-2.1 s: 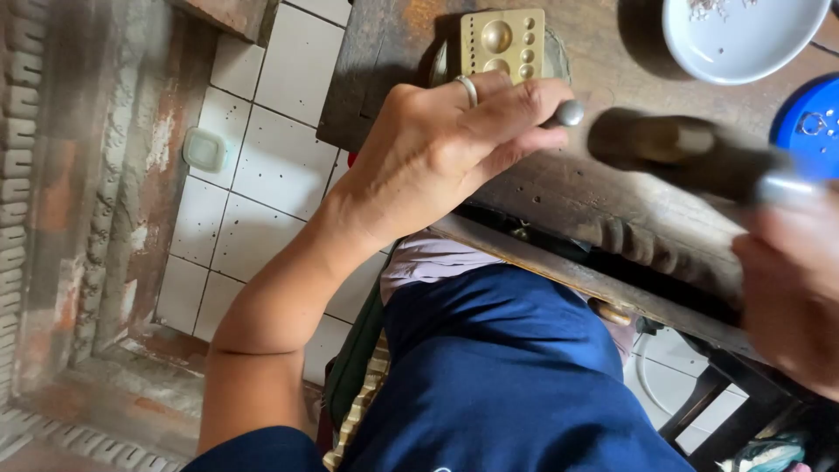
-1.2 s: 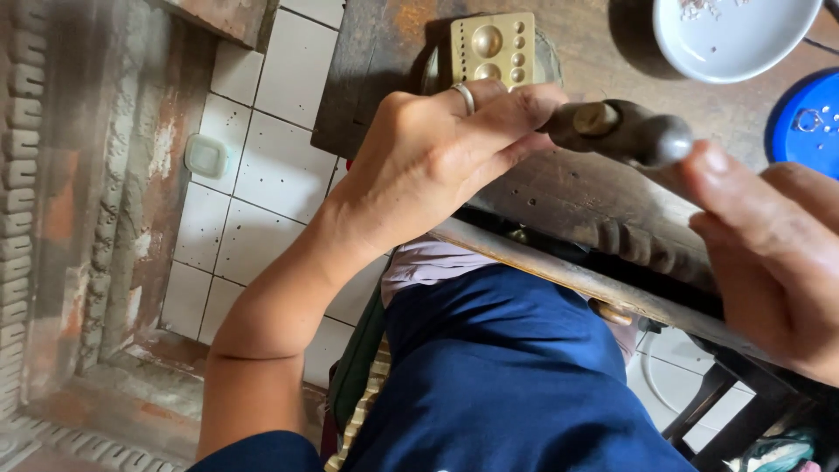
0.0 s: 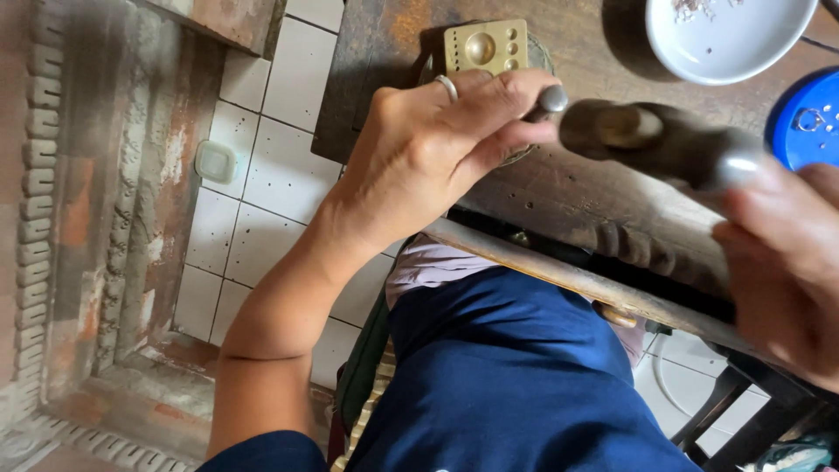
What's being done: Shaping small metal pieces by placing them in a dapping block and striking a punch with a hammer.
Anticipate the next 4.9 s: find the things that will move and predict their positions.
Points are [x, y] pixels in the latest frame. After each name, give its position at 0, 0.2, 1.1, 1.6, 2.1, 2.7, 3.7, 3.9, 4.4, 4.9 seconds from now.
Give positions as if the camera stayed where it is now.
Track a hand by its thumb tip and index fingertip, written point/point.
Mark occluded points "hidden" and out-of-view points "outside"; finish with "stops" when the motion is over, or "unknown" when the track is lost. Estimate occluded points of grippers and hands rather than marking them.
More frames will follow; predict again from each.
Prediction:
ball-peen hammer with wooden handle: [669, 148] [714, 182] [600, 148] [603, 145] [607, 152] [639, 146] [674, 129] [732, 140] [641, 135] [623, 128]
steel dapping punch: [545, 102] [548, 118] hidden hidden hidden [539, 129] [540, 109] [548, 118] [540, 122] hidden
left hand: [546, 134]/[550, 99] [547, 138]/[550, 105] [533, 136]/[555, 109] [530, 137]/[554, 106] [528, 133]/[553, 115] [538, 135]/[548, 105] [541, 132]/[544, 91] [549, 131]/[548, 108] [543, 131]/[551, 103] [546, 138]/[561, 98]
right hand: [739, 192]/[772, 242] [763, 232]/[771, 256] [685, 199]/[670, 148] [683, 198]/[668, 145] [688, 196]/[676, 151] [736, 196]/[749, 225] [730, 198]/[716, 176] [799, 223]/[789, 271] [717, 199]/[718, 133] [700, 197]/[686, 132]

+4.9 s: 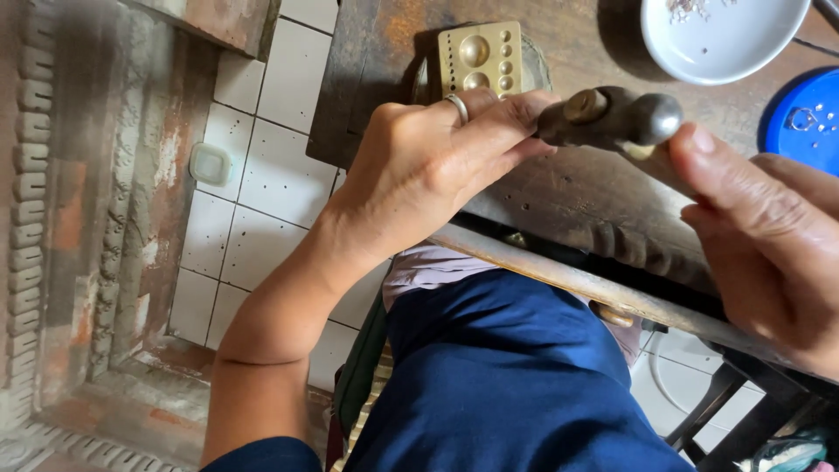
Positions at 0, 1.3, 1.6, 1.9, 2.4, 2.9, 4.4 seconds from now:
ball-peen hammer with wooden handle: [621, 125] [707, 160] outside outside outside outside outside
steel dapping punch: hidden [504, 63] [499, 165] [493, 159] outside outside outside
left hand: [545, 136]/[560, 95] [524, 95]/[517, 71] [495, 148]/[514, 145] [482, 161]/[515, 149] [827, 57]/[829, 62] outside outside
right hand: [698, 193]/[684, 127] [769, 252]/[788, 189] outside/[821, 378] outside outside outside outside

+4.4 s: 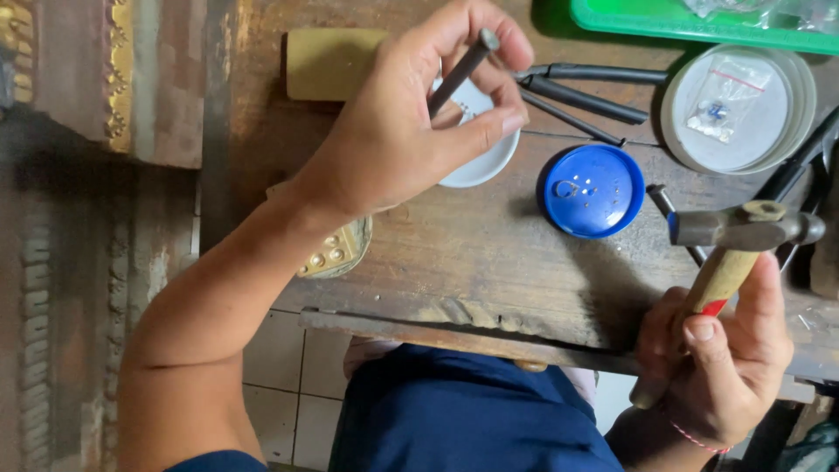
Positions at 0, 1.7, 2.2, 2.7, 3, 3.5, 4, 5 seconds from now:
ball-peen hammer with wooden handle: [730, 262] hidden hidden hidden [393, 256] [397, 256] [378, 252] [371, 259]
steel dapping punch: [459, 75] [294, 309] [278, 253] [320, 258] [320, 254] [309, 256] [318, 260] hidden
left hand: [515, 109]/[509, 68] [316, 272]/[296, 264] [293, 262]/[281, 240] [335, 260]/[309, 248] [338, 260]/[309, 243] [323, 263]/[301, 249] [336, 257]/[307, 238] [325, 254]/[307, 243]

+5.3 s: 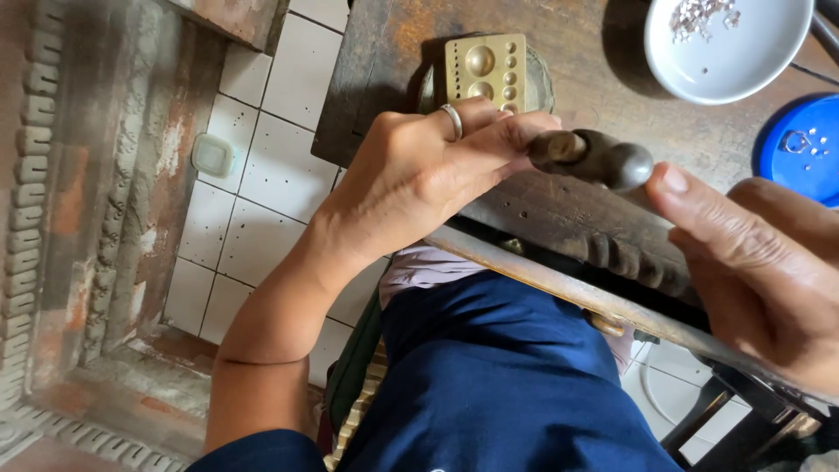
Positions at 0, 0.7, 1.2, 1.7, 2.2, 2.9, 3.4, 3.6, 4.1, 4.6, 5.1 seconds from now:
ball-peen hammer with wooden handle: [599, 161] [600, 159] [697, 143] [584, 169] [666, 234] [759, 308] [794, 320] [785, 319] [779, 318] [778, 327] [750, 344]
steel dapping punch: hidden hidden [541, 123] [522, 155] [506, 183] outside outside outside outside outside [731, 54]
left hand: [524, 147]/[556, 121] [531, 142]/[560, 116] [539, 140]/[552, 104] [535, 152]/[555, 108] [486, 165]/[516, 162] outside outside outside outside outside [731, 89]/[736, 57]
right hand: [675, 217]/[662, 171] [681, 214]/[665, 168] [757, 239]/[778, 179] [677, 222]/[649, 173] [812, 395]/[824, 406] [789, 354]/[809, 316] [829, 359]/[832, 319] [820, 364]/[827, 318] [810, 362]/[824, 317] [803, 367]/[834, 319] [746, 378]/[767, 336]

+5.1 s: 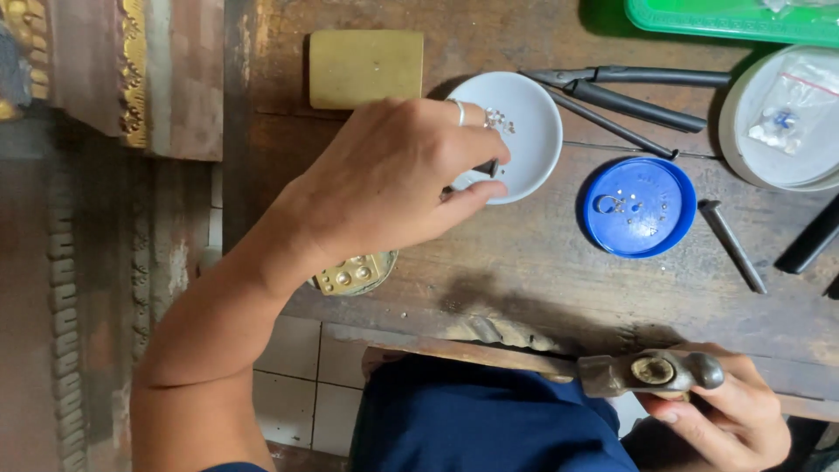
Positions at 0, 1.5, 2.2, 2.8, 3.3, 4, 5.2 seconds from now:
ball-peen hammer with wooden handle: [655, 378] [670, 353] [453, 379] [372, 305] [498, 379] [602, 315] [410, 310]
steel dapping punch: [485, 167] [265, 314] [235, 295] [201, 277] [302, 308] [249, 290] [338, 302]
left hand: [499, 191]/[489, 169] [305, 303]/[303, 308] [248, 273]/[259, 266] [223, 254]/[238, 254] [325, 298]/[320, 299] [248, 314]/[290, 281] [344, 308]/[335, 295]
right hand: [661, 413]/[666, 367] [665, 401]/[687, 361] [493, 378]/[428, 327] [400, 289]/[350, 264] [515, 410]/[506, 369] [593, 371]/[603, 358] [480, 333]/[433, 328]

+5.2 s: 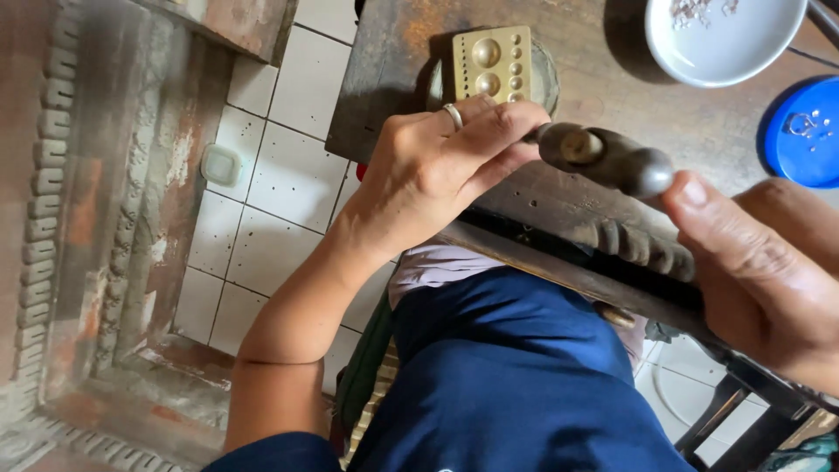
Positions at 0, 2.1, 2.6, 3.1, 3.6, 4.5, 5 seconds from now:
ball-peen hammer with wooden handle: [613, 161] [612, 132] [728, 126] [614, 138] [607, 137] [606, 136] [629, 136]
steel dapping punch: [535, 134] [535, 130] [540, 107] [548, 110] [530, 131] [536, 129] [539, 128]
left hand: [535, 145]/[539, 122] [542, 139]/[548, 99] [543, 134]/[538, 100] [536, 131]/[542, 97] [541, 140]/[543, 109] stops
right hand: [689, 201]/[675, 167] [711, 205]/[690, 162] [757, 241]/[772, 209] [697, 205]/[685, 153] [700, 208]/[683, 167] [684, 200]/[668, 153] [702, 207]/[694, 154]

